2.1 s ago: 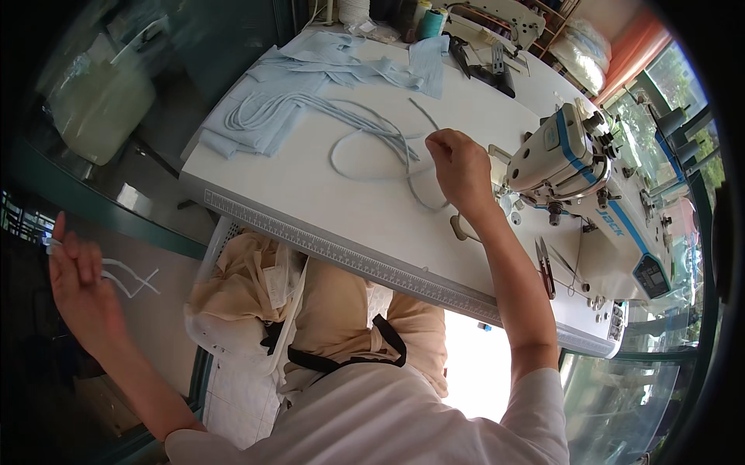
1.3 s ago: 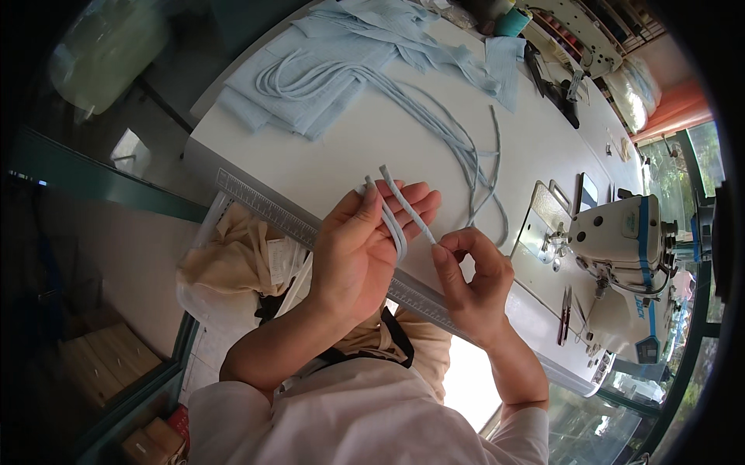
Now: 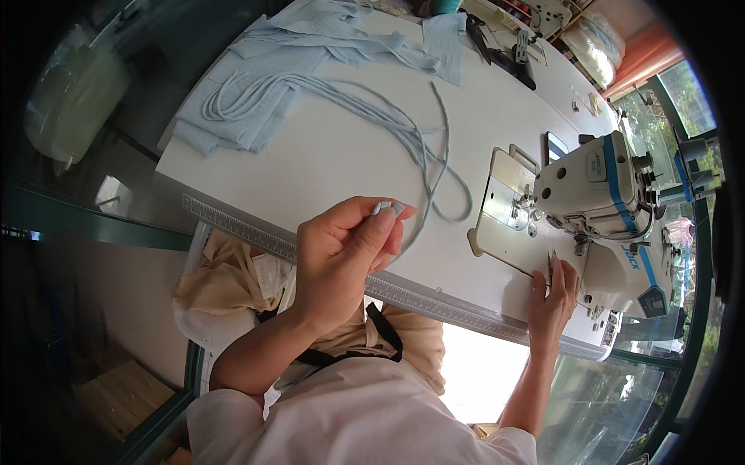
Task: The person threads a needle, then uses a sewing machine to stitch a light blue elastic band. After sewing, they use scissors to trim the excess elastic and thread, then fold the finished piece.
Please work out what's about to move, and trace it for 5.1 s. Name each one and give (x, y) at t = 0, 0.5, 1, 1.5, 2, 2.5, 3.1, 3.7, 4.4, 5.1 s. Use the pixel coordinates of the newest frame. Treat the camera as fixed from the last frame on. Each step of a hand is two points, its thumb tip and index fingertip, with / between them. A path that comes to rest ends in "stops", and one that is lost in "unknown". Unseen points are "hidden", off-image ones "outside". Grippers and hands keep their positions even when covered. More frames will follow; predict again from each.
small bundle of light blue fabric cords: (384, 209) (462, 265) (484, 276) (459, 271) (430, 242) (401, 241) (177, 291) (195, 197) (303, 226) (329, 184)
single light blue fabric cord: (420, 227) (459, 228) (459, 234) (448, 226) (463, 215) (448, 209) (296, 242) hidden hidden hidden
single light blue fabric cord: (428, 192) (428, 192) (428, 192) (428, 192) (428, 192) (428, 192) (428, 192) (428, 192) (436, 177) (474, 233)
bunch of long looped light blue cords: (291, 79) (291, 79) (291, 79) (291, 79) (291, 79) (291, 79) (291, 79) (321, 83) (294, 78) (294, 78)
red-handled thread snips: (551, 270) (558, 274) (521, 291) (544, 266) stops
left hand: (387, 210)/(413, 213) (452, 260)/(474, 241) (470, 267)/(488, 250) (451, 262)/(467, 246) (430, 243)/(448, 250) (400, 246)/(400, 271) (38, 286)/(44, 300) (200, 195)/(215, 198) (291, 199)/(315, 203) (337, 183)/(356, 191)
right hand: (547, 271)/(552, 259) (563, 286)/(565, 278) (488, 284)/(482, 287) (532, 261)/(541, 252) (449, 252)/(457, 246) (416, 245)/(423, 245) (450, 202)/(447, 190) (231, 91)/(248, 83) (398, 83)/(406, 84) (381, 259)/(390, 253)

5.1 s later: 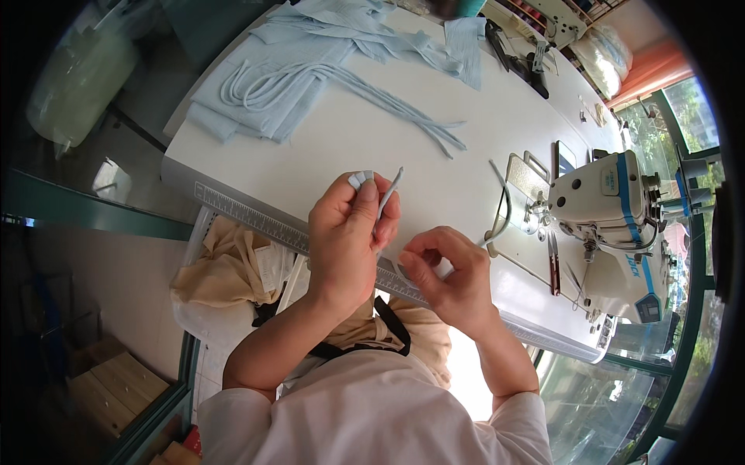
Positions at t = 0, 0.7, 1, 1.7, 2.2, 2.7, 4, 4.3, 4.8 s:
small bundle of light blue fabric cords: (361, 180) (369, 204) (347, 193) (359, 218) (354, 220) (287, 211) (288, 115) (302, 130) (310, 136)
single light blue fabric cord: (494, 236) (422, 278) (418, 280) (406, 218) (371, 217) hidden hidden hidden hidden
bunch of long looped light blue cords: (324, 69) (324, 69) (324, 69) (324, 69) (324, 69) (324, 69) (296, 79) (304, 82) (308, 81)
left hand: (369, 180)/(388, 189) (375, 203)/(386, 206) (352, 189)/(369, 199) (365, 217)/(392, 219) (358, 222)/(383, 218) (293, 211)/(310, 229) (290, 113)/(314, 135) (304, 129)/(324, 147) (314, 139)/(327, 158)
right hand: (405, 258)/(415, 252) (398, 212)/(394, 208) (441, 177)/(449, 170) (406, 239)/(414, 240) (375, 240)/(381, 240) (360, 152)/(358, 147) (321, 116)/(324, 116) (325, 120)/(327, 118) (331, 136)/(332, 130)

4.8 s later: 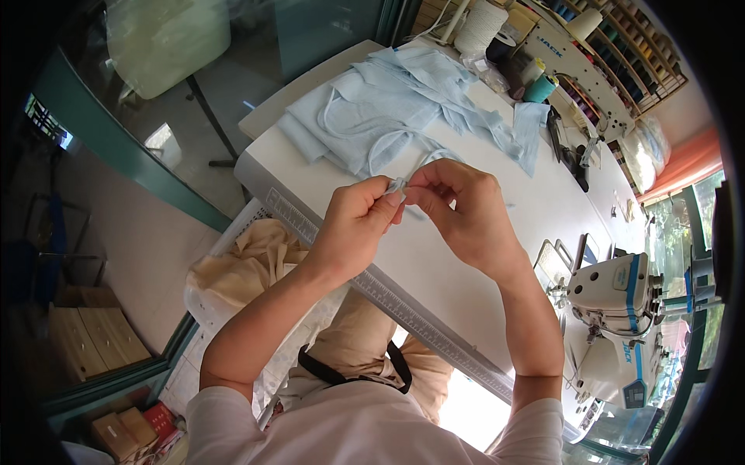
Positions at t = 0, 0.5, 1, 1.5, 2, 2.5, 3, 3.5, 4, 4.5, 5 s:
small bundle of light blue fabric cords: (395, 187) (364, 181) (423, 203) (425, 214) (418, 215) (405, 213) (338, 203) (401, 208) (417, 227) (437, 232) (438, 231)
bunch of long looped light blue cords: (402, 137) (412, 137) (426, 159) (426, 158) (426, 160) (415, 159) (426, 166) (431, 212) (437, 223) (451, 227) (445, 217)
left hand: (399, 192)/(403, 211) (367, 185)/(376, 206) (425, 203)/(427, 229) (429, 221)/(431, 245) (420, 223)/(431, 242) (411, 216)/(405, 242) (339, 197)/(359, 220) (402, 214)/(426, 222) (419, 233)/(448, 237) (438, 233)/(472, 240) (450, 236)/(474, 237)
right hand: (415, 194)/(415, 188) (427, 219)/(432, 213) (446, 228)/(442, 225) (440, 222)/(443, 219) (430, 225)/(436, 223) (415, 213)/(421, 218) (327, 106)/(341, 109) (422, 238)/(421, 235) (437, 254)/(435, 261) (450, 252)/(444, 271) (448, 249)/(446, 266)

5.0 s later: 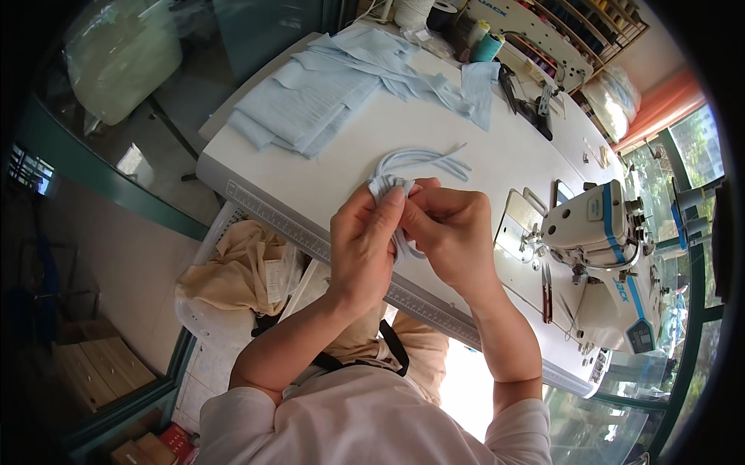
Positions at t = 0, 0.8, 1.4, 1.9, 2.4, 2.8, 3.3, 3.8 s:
small bundle of light blue fabric cords: (382, 186) (398, 194) (407, 201) (405, 207) (407, 205) (416, 213) (423, 223) (426, 207)
bunch of long looped light blue cords: (391, 174) (390, 173) (387, 174) (386, 174) (387, 175) (401, 181) (400, 183) (408, 178)
left hand: (391, 186)/(420, 186) (405, 192)/(418, 218) (414, 203)/(420, 223) (409, 206)/(424, 227) (417, 214)/(429, 221) (429, 219)/(435, 241) (439, 230)/(443, 244) (430, 211)/(436, 232)
right hand: (397, 203)/(399, 222) (426, 208)/(428, 201) (428, 212)/(429, 201) (422, 215)/(427, 209) (425, 215)/(426, 211) (429, 213)/(429, 203) (437, 218)/(437, 209) (441, 219)/(440, 208)

